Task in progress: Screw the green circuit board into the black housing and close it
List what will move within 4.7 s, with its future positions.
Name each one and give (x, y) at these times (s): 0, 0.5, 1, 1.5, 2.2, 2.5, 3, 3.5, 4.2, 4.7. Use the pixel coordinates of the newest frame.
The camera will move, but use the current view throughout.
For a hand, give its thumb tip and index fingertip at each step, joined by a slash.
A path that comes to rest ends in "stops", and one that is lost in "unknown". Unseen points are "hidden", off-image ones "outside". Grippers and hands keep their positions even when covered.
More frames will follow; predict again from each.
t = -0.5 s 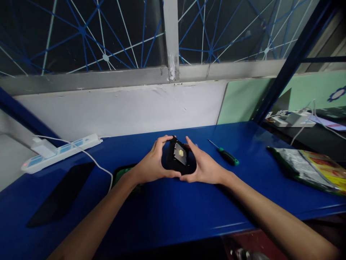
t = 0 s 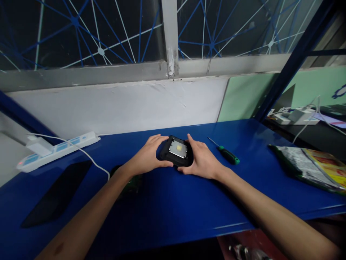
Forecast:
black housing cover with metal plate: (176, 151) (177, 154) (165, 155) (183, 181) stops
small screwdriver with translucent handle: hidden hidden (200, 151) (201, 143) (194, 150) (193, 151) (191, 153) (189, 156) (191, 155) (192, 155)
left hand: (172, 164)/(170, 138) (171, 172)/(174, 137) (163, 176)/(156, 137) (184, 210)/(175, 163) (186, 207)/(175, 165) (186, 208)/(175, 164) (188, 208)/(176, 164) (187, 208)/(176, 165) stops
right hand: (179, 170)/(186, 133) (182, 174)/(181, 133) (192, 146)/(195, 140) (199, 137)/(197, 125) (191, 146)/(194, 132) (192, 148)/(193, 133) (189, 148)/(193, 138) (190, 151)/(190, 142) (193, 148)/(189, 140) (188, 150)/(190, 139)

